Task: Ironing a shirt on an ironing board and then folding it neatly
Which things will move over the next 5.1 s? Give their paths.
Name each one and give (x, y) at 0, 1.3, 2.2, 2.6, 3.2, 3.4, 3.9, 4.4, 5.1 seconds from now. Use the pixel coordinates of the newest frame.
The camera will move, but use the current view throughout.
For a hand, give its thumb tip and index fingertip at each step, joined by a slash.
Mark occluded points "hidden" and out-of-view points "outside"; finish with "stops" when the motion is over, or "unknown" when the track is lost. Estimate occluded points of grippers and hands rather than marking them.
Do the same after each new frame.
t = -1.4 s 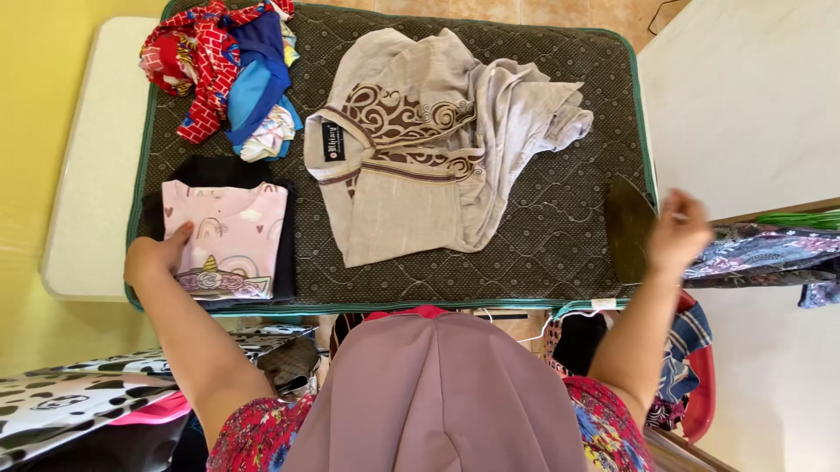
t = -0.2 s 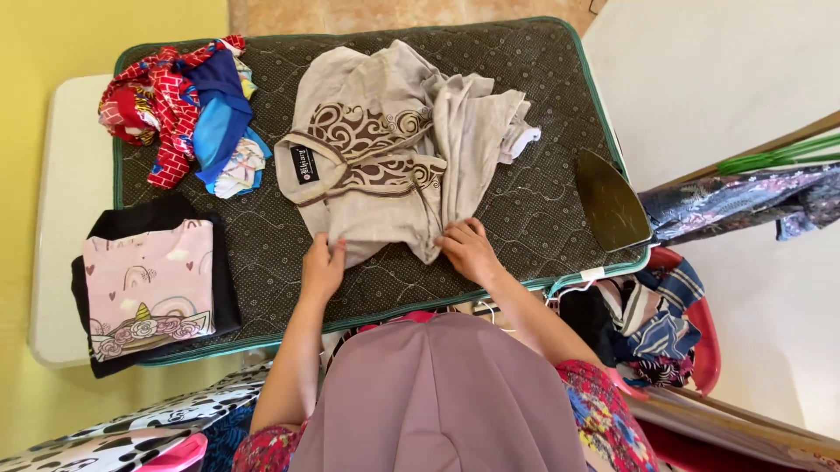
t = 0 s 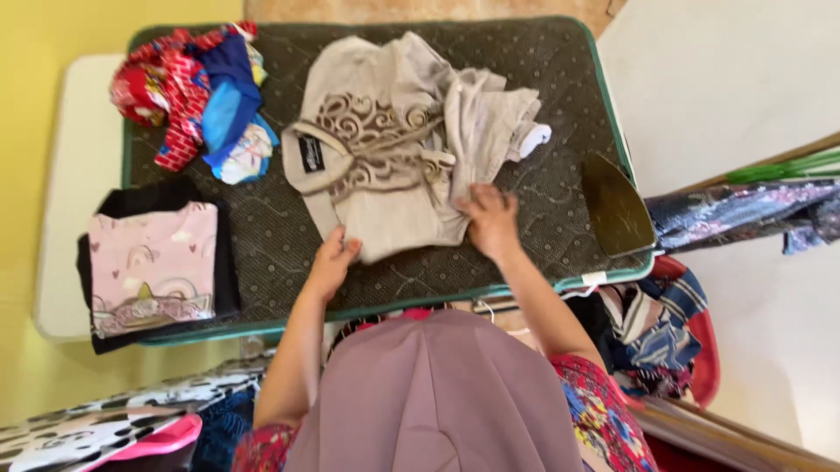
beige shirt with brown embroidery: (407, 147) (397, 213) (420, 222) (421, 221) (422, 219) (421, 220) (425, 222) (426, 214) (443, 254)
left hand: (354, 245)/(348, 244) (340, 178)/(303, 162) (392, 180)/(381, 172) (393, 175)/(388, 173) (407, 181)/(405, 180) (408, 182)/(406, 181) (409, 179)/(408, 178) (354, 151)/(345, 147) (366, 263)/(360, 254)
right hand: (475, 221)/(461, 212) (415, 180)/(415, 158) (428, 198)/(434, 184) (434, 165)/(434, 165) (410, 176)/(414, 175) (413, 178)/(413, 176) (408, 186)/(410, 182) (462, 140)/(458, 111) (528, 197)/(546, 187)

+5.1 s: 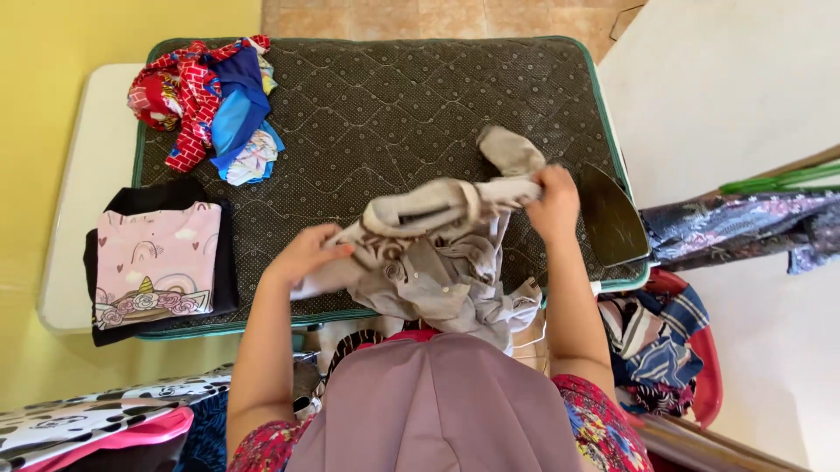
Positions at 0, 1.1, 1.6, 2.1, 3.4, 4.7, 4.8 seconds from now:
beige shirt with brown embroidery: (433, 249) (411, 176) (404, 175) (405, 186) (411, 176) stops
left hand: (354, 253)/(350, 245) (313, 144)/(258, 107) (348, 291)/(338, 292) (345, 236)/(336, 228) (414, 153)/(405, 144) (399, 153)/(399, 147) (399, 146)/(398, 145)
right hand: (519, 196)/(536, 186) (510, 122)/(527, 88) (480, 283)/(487, 275) (483, 214)/(498, 208) (434, 152)/(431, 146) (406, 149)/(406, 151) (403, 148)/(404, 150)

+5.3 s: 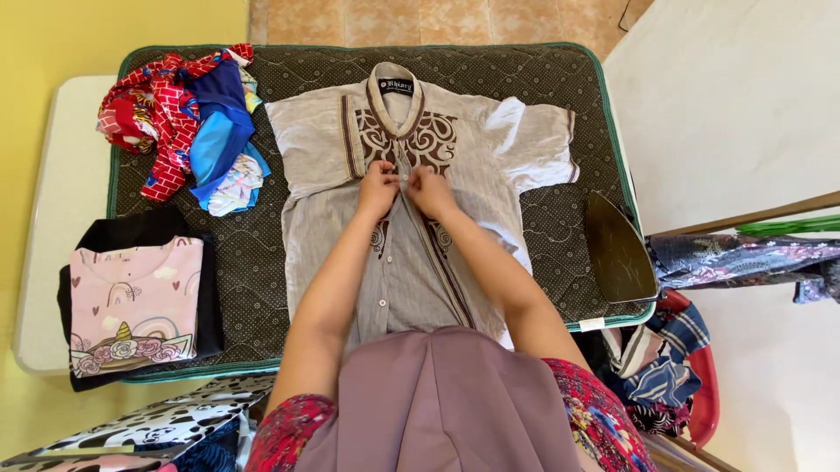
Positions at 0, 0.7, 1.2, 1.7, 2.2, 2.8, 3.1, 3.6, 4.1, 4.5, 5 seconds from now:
beige shirt with brown embroidery: (404, 207) (403, 213) (405, 218) (403, 218) (405, 220) (403, 219) (403, 223) stops
left hand: (398, 184)/(391, 169) (384, 271)/(381, 272) (409, 261)/(412, 257) (412, 263)/(416, 254) (410, 265)/(412, 259) (406, 260)/(399, 247) (406, 315)/(405, 309) (410, 307)/(408, 306) (418, 295)/(416, 297) stops
right hand: (408, 189)/(410, 183) (435, 250)/(440, 248) (439, 267)/(445, 262) (418, 263)/(420, 262) (414, 265)/(416, 264) (413, 264)/(417, 263) (420, 318)/(426, 299) (434, 298)/(435, 292) (414, 310)/(417, 297) (417, 312)/(420, 286) (417, 310)/(426, 291)

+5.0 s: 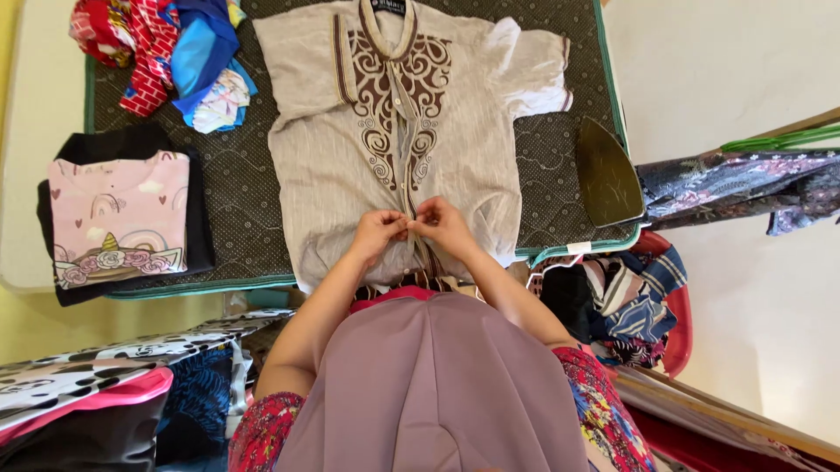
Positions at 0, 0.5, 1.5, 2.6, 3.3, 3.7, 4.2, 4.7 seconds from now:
left hand: (409, 221)/(408, 219) (409, 218)/(408, 216) (411, 222)/(408, 217) (405, 207)/(408, 190) (419, 188)/(419, 181) (431, 186)/(423, 186) (430, 179)/(424, 185) (405, 194)/(405, 190)
right hand: (410, 226)/(419, 209) (411, 241)/(421, 230) (411, 227)/(415, 226) (424, 247)/(430, 242) (432, 180)/(436, 181) (441, 188)/(443, 167) (435, 198)/(435, 191) (432, 197)/(432, 188)

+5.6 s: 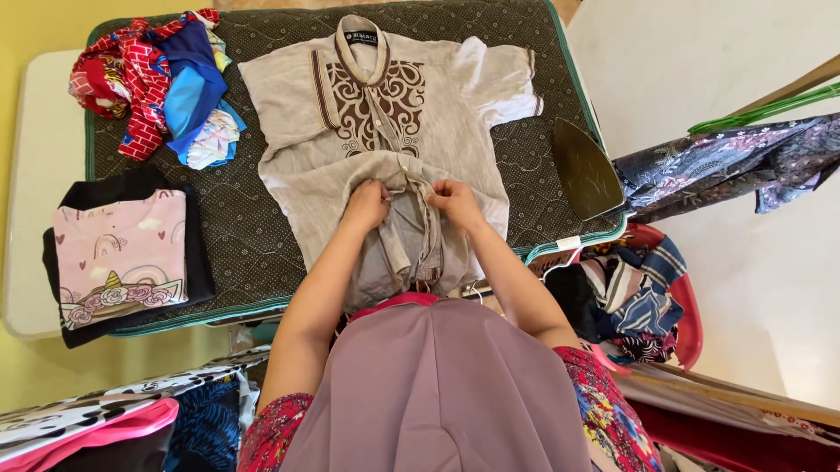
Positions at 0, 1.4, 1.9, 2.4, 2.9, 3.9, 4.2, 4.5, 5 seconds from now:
beige shirt with brown embroidery: (387, 157) (384, 160) (385, 163) (393, 164) (412, 155) (384, 236) (394, 212) outside (379, 109)
left hand: (387, 201)/(384, 197) (404, 211)/(401, 211) (395, 212)/(385, 214) (327, 243)/(289, 211) (387, 243)/(395, 201) (235, 275)/(226, 243) (202, 218)/(180, 184) (200, 146)/(172, 113) (238, 220)/(243, 213)
right hand: (424, 197)/(428, 190) (406, 218)/(414, 198) (425, 210)/(431, 198) (519, 195)/(523, 191) (418, 245)/(408, 202) (546, 256)/(547, 253) (522, 166)/(509, 163) outside (520, 158)/(509, 151)

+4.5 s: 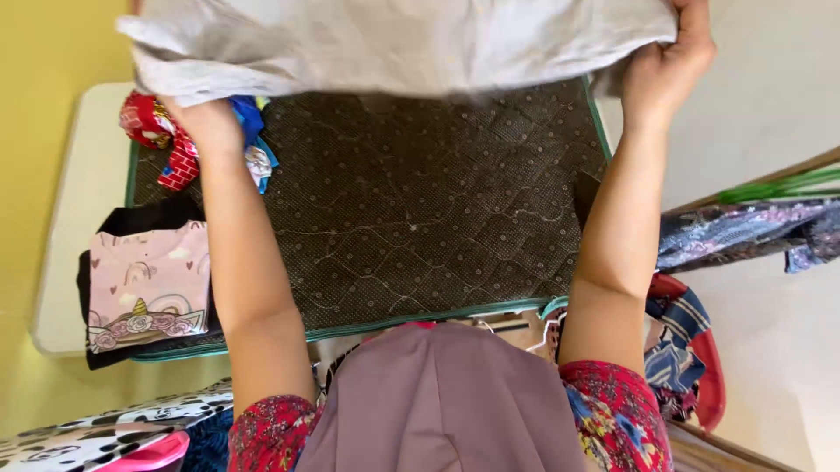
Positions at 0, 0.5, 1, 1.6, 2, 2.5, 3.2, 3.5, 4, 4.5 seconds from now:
beige shirt with brown embroidery: (400, 46) (408, 156) (407, 186) (404, 188) (405, 192) (401, 188) (394, 194) (395, 195) (400, 193) (393, 194)
left hand: (238, 196)/(216, 167) (264, 263)/(270, 257) (265, 340)/(272, 323) (233, 229)/(217, 225) (232, 184)/(232, 190) (275, 249)/(233, 241) (251, 266)/(236, 272) (242, 281)/(230, 285) (347, 325)/(341, 299) (280, 323)/(269, 297)
right hand: (655, 46)/outside (545, 217)/(534, 210) (555, 276)/(548, 272) (553, 285)/(549, 284) (551, 289)/(549, 280) (558, 285)/(554, 277) (543, 260)/(561, 260) (550, 260)/(570, 265) (522, 312)/(524, 295) (569, 273)/(567, 261)

